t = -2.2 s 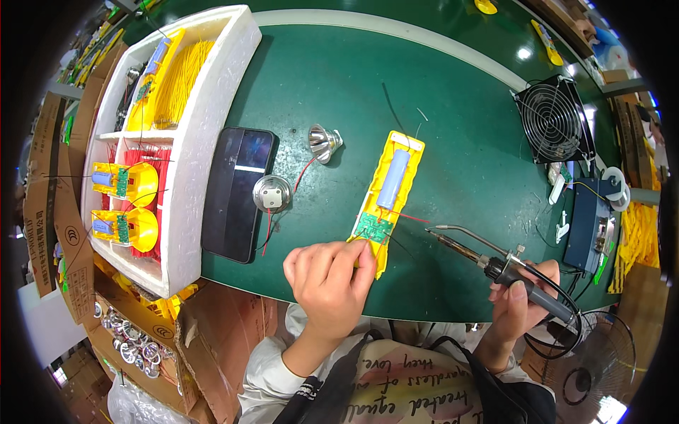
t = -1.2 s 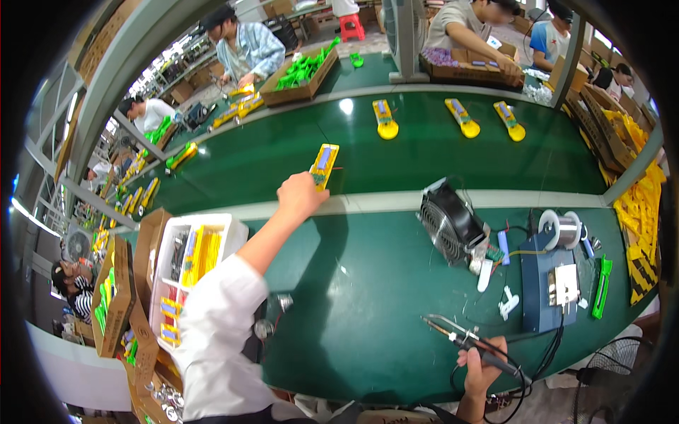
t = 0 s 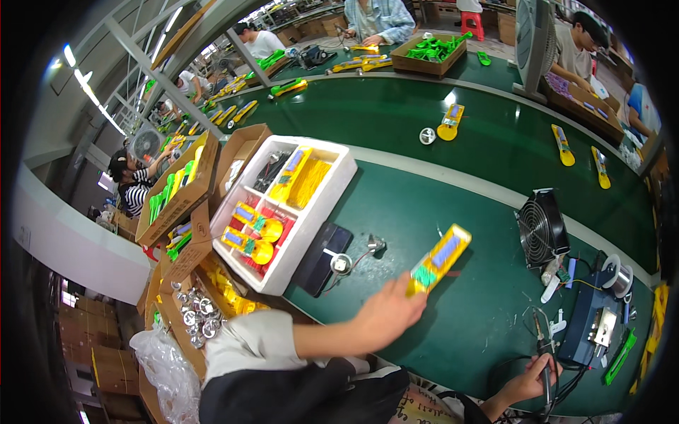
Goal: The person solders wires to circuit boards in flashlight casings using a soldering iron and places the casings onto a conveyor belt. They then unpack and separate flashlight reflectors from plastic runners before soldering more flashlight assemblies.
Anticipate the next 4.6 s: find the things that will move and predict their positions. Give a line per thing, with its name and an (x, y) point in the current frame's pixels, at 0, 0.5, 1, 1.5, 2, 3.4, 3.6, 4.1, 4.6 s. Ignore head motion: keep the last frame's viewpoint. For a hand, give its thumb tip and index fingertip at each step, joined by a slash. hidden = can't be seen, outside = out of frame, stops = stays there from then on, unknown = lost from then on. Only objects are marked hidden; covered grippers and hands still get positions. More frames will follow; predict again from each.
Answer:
soldering iron: (545, 355) (551, 354) (555, 348) (538, 364) (534, 364) (510, 364) (500, 365) (456, 357) (453, 353)
yellow flashlight casing with battery and circuit board: (437, 262) (428, 295) stops
silver flashlight reflector with wires: (377, 246) (377, 246) (378, 278) (393, 286) (371, 301) hidden hidden hidden hidden
left hand: (422, 306)/(415, 296) (368, 254)/(361, 246) (365, 280)/(361, 276) (373, 304)/(377, 300) (384, 308)/(386, 302) (402, 328)/(402, 323) stops
right hand: (548, 355)/(547, 357) (546, 347)/(555, 356) (555, 350)/(557, 350) (540, 366)/(541, 365) (536, 365)/(538, 366) (515, 367)/(519, 365) (503, 372)/(510, 368) (455, 362)/(472, 362) (452, 357)/(468, 358)

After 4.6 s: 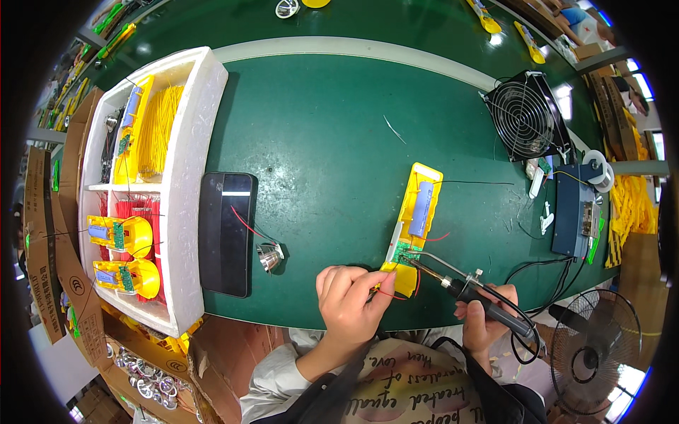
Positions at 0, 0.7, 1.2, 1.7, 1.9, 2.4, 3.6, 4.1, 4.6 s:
soldering iron: (466, 291) (466, 294) (484, 301) (520, 275) (521, 272) (518, 289) (474, 298) (482, 300) (502, 296)
left hand: (390, 277)/(382, 277) (388, 277)/(382, 277) (388, 277)/(382, 275) (385, 286)/(384, 280) (383, 301)/(385, 294) (390, 284)/(389, 281) unknown
right hand: (470, 300)/(484, 291) (469, 304)/(484, 295) (488, 312)/(501, 301) (524, 280)/(531, 280) (524, 276)/(531, 276) (530, 296)/(529, 291) (478, 305)/(491, 295) (489, 310)/(501, 298) (513, 306)/(516, 297)

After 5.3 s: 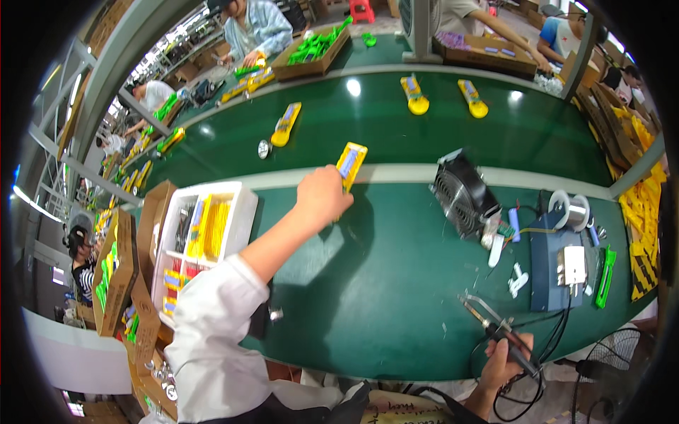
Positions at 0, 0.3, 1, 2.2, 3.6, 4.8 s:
soldering iron: (501, 334) (507, 341) (509, 338) (487, 344) (472, 344) (422, 364)
yellow flashlight casing with battery and circuit board: (347, 172) (358, 118) (342, 123) stops
yellow flashlight casing with battery and circuit board: (414, 94) (414, 94) (390, 149) (355, 302) stops
silver flashlight reflector with wires: (276, 314) hidden hidden hidden (299, 333) hidden
left hand: (347, 196)/(330, 183) (369, 133)/(356, 124) (371, 163)/(366, 166) (291, 292)/(287, 294) (316, 330)/(317, 323) (345, 340)/(345, 346)
right hand: (503, 339)/(509, 337) (506, 343)/(509, 341) (507, 344)/(515, 341) (490, 347)/(495, 344) (476, 345)/(482, 343) (421, 372)/(440, 364)

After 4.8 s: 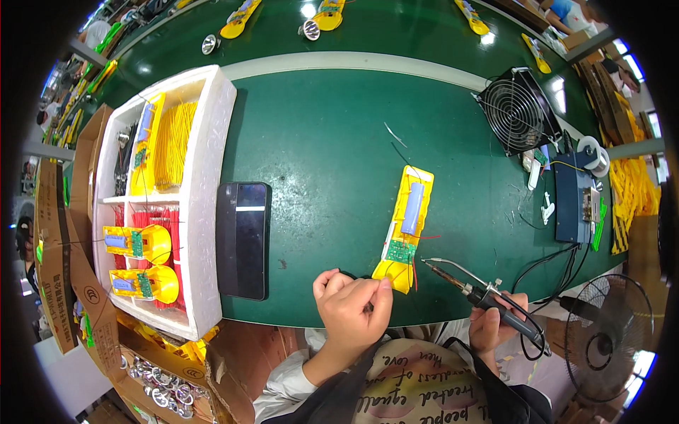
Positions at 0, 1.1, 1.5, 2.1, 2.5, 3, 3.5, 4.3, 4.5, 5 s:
soldering iron: (484, 299) (466, 292) (464, 288) (465, 292) (466, 292) (479, 294) (502, 290) (514, 274) (514, 274) (509, 277)
yellow flashlight casing with battery and circuit board: (406, 228) (406, 228) (406, 228) (406, 228) (406, 228) (406, 228) (405, 227) (390, 253) stops
silver flashlight reflector with wires: hidden hidden hidden hidden hidden hidden hidden hidden (330, 303) (349, 312)
left hand: (381, 282)/(380, 290) (392, 282)/(387, 292) (392, 279)/(387, 289) (392, 280)/(388, 289) (391, 279)/(387, 287) (390, 279)/(387, 287) (383, 275)/(382, 273) (357, 297)/(360, 287) (359, 296)/(358, 291) (367, 298)/(363, 295)
right hand: (490, 310)/(500, 297) (471, 305)/(485, 290) (473, 300)/(486, 287) (468, 304)/(488, 297) (469, 304)/(488, 296) (484, 306)/(501, 296) (508, 300)/(517, 290) (518, 279)/(525, 276) stops

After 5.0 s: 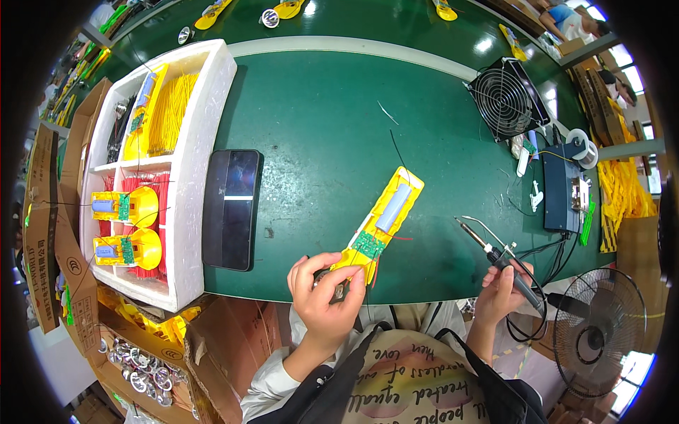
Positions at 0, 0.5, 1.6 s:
soldering iron: (500, 260) (510, 256) (443, 288)
right hand: (509, 267)/(512, 260) (524, 261)/(521, 255) (448, 301)/(465, 288)

